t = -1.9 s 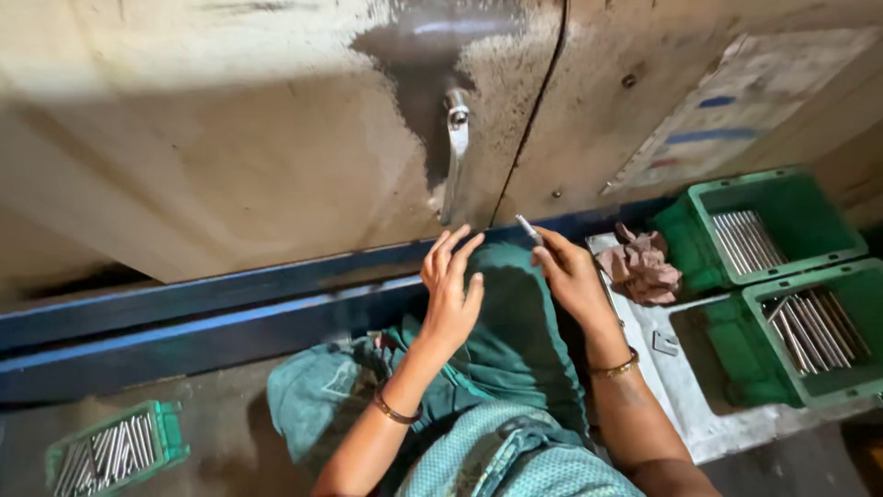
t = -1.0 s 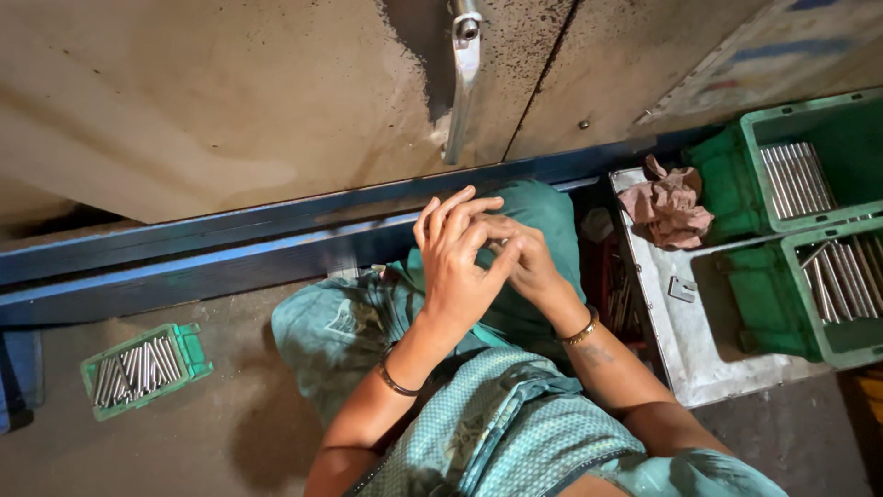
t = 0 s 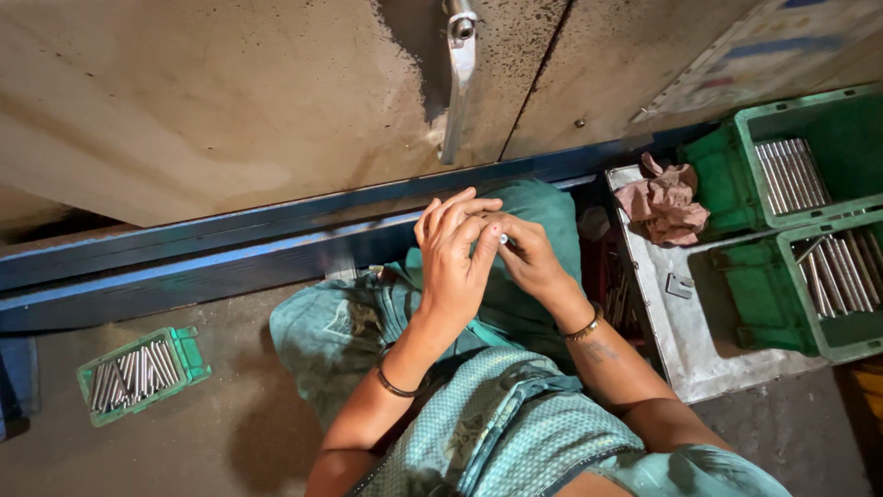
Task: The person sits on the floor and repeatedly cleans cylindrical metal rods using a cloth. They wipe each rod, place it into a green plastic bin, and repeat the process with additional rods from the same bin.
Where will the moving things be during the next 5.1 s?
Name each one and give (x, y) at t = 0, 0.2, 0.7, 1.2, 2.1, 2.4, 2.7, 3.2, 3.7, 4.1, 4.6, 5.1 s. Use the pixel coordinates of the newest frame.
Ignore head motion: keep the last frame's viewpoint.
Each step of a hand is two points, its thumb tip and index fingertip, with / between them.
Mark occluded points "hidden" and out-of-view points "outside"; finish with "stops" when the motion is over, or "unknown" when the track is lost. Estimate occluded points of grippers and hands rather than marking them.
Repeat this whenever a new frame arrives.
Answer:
shiny steel rod: (504, 239) (513, 241) (660, 254) (684, 296) (582, 236) (551, 232) (522, 238) (523, 235) (523, 230) (539, 221) (530, 228) (536, 229)
small notched metal gauge: (679, 286) (679, 286) (680, 298) (681, 307) (569, 243) (515, 232) (511, 231) (517, 234) (517, 228) (520, 229) (525, 226) (528, 227)
left hand: (498, 229)/(500, 226) (513, 234)/(514, 230) (642, 259)/(664, 230) (646, 294)/(664, 288) (558, 218)/(576, 235) (512, 205)/(522, 228) (511, 204)/(508, 231) (519, 203)/(512, 233) (518, 200)/(517, 227) (519, 200)/(522, 228) (523, 200)/(526, 225) (526, 197)/(529, 224)
right hand: (489, 236)/(481, 227) (500, 238)/(495, 230) (649, 268)/(654, 251) (678, 310)/(687, 300) (578, 254)/(587, 239) (561, 246)/(554, 234) (530, 249)/(526, 240) (530, 245)/(526, 246) (531, 239)/(531, 239) (547, 238)/(543, 225) (541, 247)/(539, 225) (541, 249)/(541, 235)

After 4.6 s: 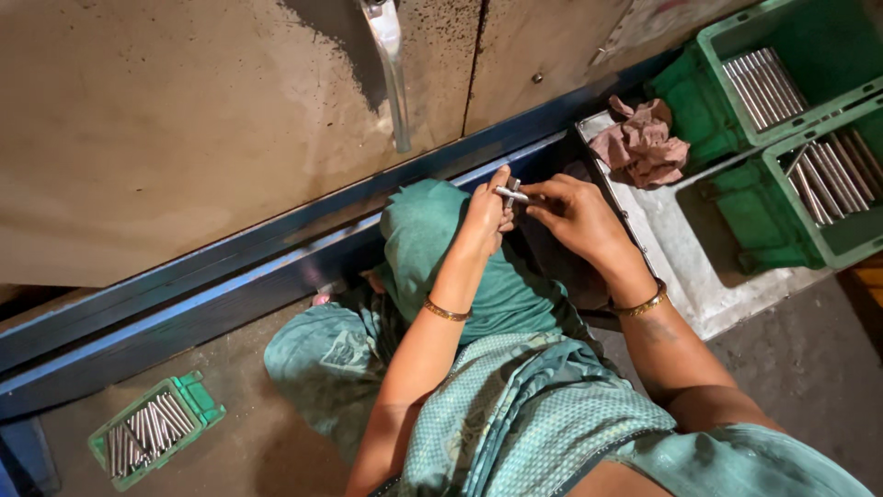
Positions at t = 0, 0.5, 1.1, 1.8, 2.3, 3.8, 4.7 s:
shiny steel rod: (516, 195) (522, 195) (592, 166) (672, 201) (863, 71) hidden hidden
small notched metal gauge: (510, 193) (514, 195) (583, 175) (672, 201) hidden hidden hidden
left hand: (502, 167)/(511, 193) (505, 163)/(514, 191) (557, 166)/(567, 179) (647, 189)/(652, 187) (726, 153)/(755, 131) (725, 169)/(765, 117) (603, 140)/(612, 130)
right hand: (531, 212)/(525, 189) (532, 213)/(529, 199) (575, 184)/(589, 184) (664, 212)/(674, 208) (831, 100)/(845, 75) (802, 13)/outside (611, 132)/(633, 125)

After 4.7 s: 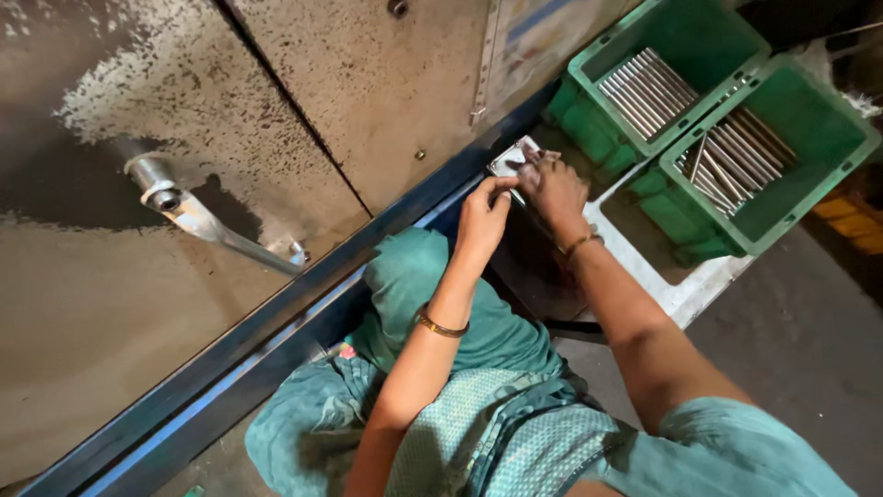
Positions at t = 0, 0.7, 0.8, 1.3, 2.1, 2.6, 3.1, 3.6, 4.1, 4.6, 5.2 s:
pink cloth rag: (541, 173) (549, 165) (545, 169) (529, 186) (454, 204) (492, 211) (481, 215) (497, 217) (574, 188) (554, 205) (583, 235)
left hand: (506, 193)/(513, 181) (503, 188)/(503, 176) (499, 186)/(497, 174) (493, 199)/(518, 184) (455, 222)/(466, 211) (492, 216)/(498, 205) (495, 214)/(495, 201) (495, 238)/(494, 215) (517, 228)/(508, 185) (560, 205)/(555, 178) (567, 207)/(579, 198)
right hand: (518, 175)/(539, 161) (575, 138)/(563, 136) (589, 128)/(575, 121) (604, 150)/(551, 122) (494, 251)/(499, 193) (486, 250)/(473, 215) (482, 248)/(466, 223) (595, 192)/(521, 180) (643, 165)/(598, 160) (634, 203)/(612, 200) (682, 190)/(704, 208)

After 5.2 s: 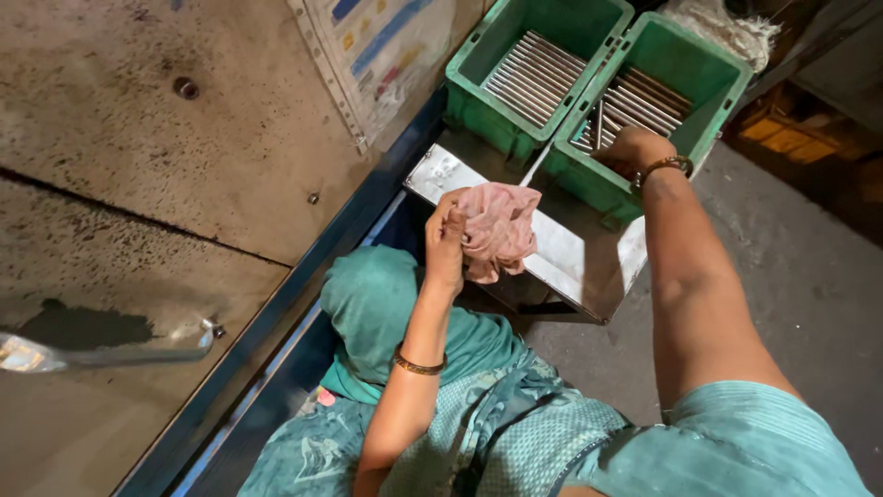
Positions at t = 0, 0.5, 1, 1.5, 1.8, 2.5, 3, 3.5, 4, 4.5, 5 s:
shiny steel rod: hidden hidden (325, 231) (182, 460) (195, 428) (219, 369) (216, 408) (380, 306) (385, 283) (390, 263) (394, 244)
pink cloth rag: (497, 229) (428, 227) (404, 246) (293, 397) (213, 466) (298, 380) (314, 386) (371, 347) (405, 293) (469, 156) hidden
left hand: (461, 211)/(475, 197) (383, 235)/(381, 197) (345, 285)/(339, 242) (207, 457)/(135, 453) outside (238, 412)/(237, 407) (264, 401)/(258, 407) (365, 360)/(335, 351) (335, 324)/(299, 267) (373, 296)/(372, 273) (379, 331)/(340, 283)
right hand: (587, 159)/(612, 169) (644, 104)/(658, 120) (433, 275)/(407, 250) (314, 439)/(294, 443) (332, 434)/(344, 429) (335, 348)/(313, 349) (319, 358)/(299, 370) (410, 269)/(386, 271) (398, 313)/(374, 266) (444, 174)/(441, 147) (397, 219)/(384, 175)

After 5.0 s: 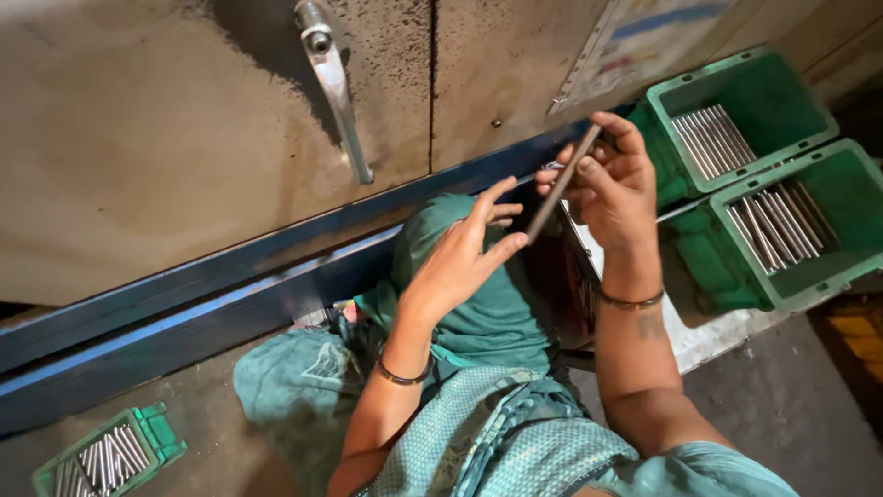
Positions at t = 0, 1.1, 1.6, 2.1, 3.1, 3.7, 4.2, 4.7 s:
shiny steel rod: (563, 184) (413, 243) (462, 163) outside outside outside outside outside
beige sliding machine door with handle: (186, 110) (186, 110) (186, 110) (186, 110) (49, 36) outside (16, 14) (38, 1)
left hand: (522, 240)/(511, 184) (416, 241)/(425, 224) (383, 188)/(389, 179) (374, 47)/outside (282, 94)/(294, 45) (221, 116)/(245, 78) (345, 83)/(374, 57) (357, 87)/(385, 60)
right hand: (584, 162)/(597, 120) (431, 215)/(398, 200) (503, 119)/(446, 154) outside outside outside outside outside

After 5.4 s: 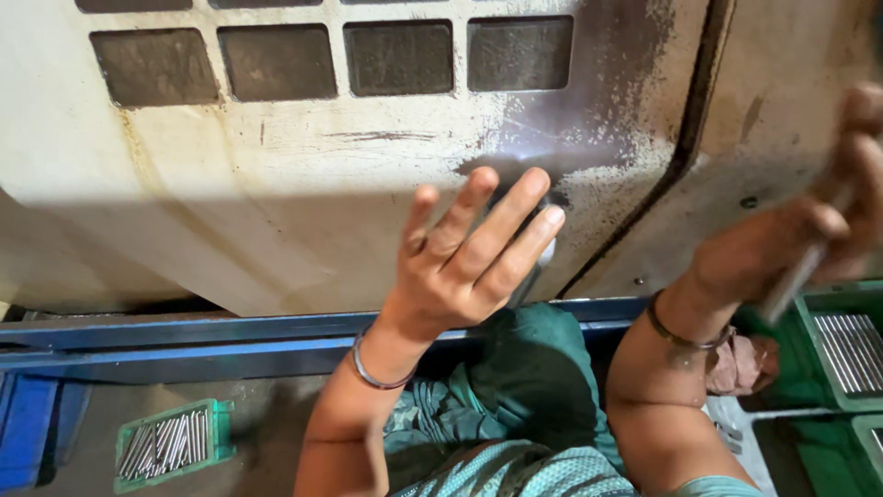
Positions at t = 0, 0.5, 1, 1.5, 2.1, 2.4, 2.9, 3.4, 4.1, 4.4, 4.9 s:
shiny steel rod: (821, 242) (597, 126) (594, 156) (604, 191) (660, 269) (667, 221) (695, 207) (723, 280) (755, 364) (737, 296) (739, 279)
pink cloth rag: (741, 363) (741, 363) (741, 363) (741, 363) (741, 363) (741, 363) (741, 363) (735, 365) (638, 312) (699, 408) (683, 431)
left hand: (527, 236)/(546, 214) (494, 110)/(476, 36) (492, 127)/(475, 60) (489, 206)/(477, 151) (523, 295)/(532, 256) (549, 321)/(572, 300) (633, 373)/(649, 337) (671, 414)/(699, 404) (711, 362)/(699, 311) outside/(804, 496) outside
right hand: (829, 214)/(838, 139) (551, 117)/(579, 76) (561, 141)/(575, 110) (562, 191)/(586, 142) (683, 273)/(616, 230) (728, 205)/(652, 206) (742, 208)/(648, 183) (749, 346)/(755, 339) (709, 334)/(722, 348) (716, 257)/(708, 270) (713, 249)/(698, 256)

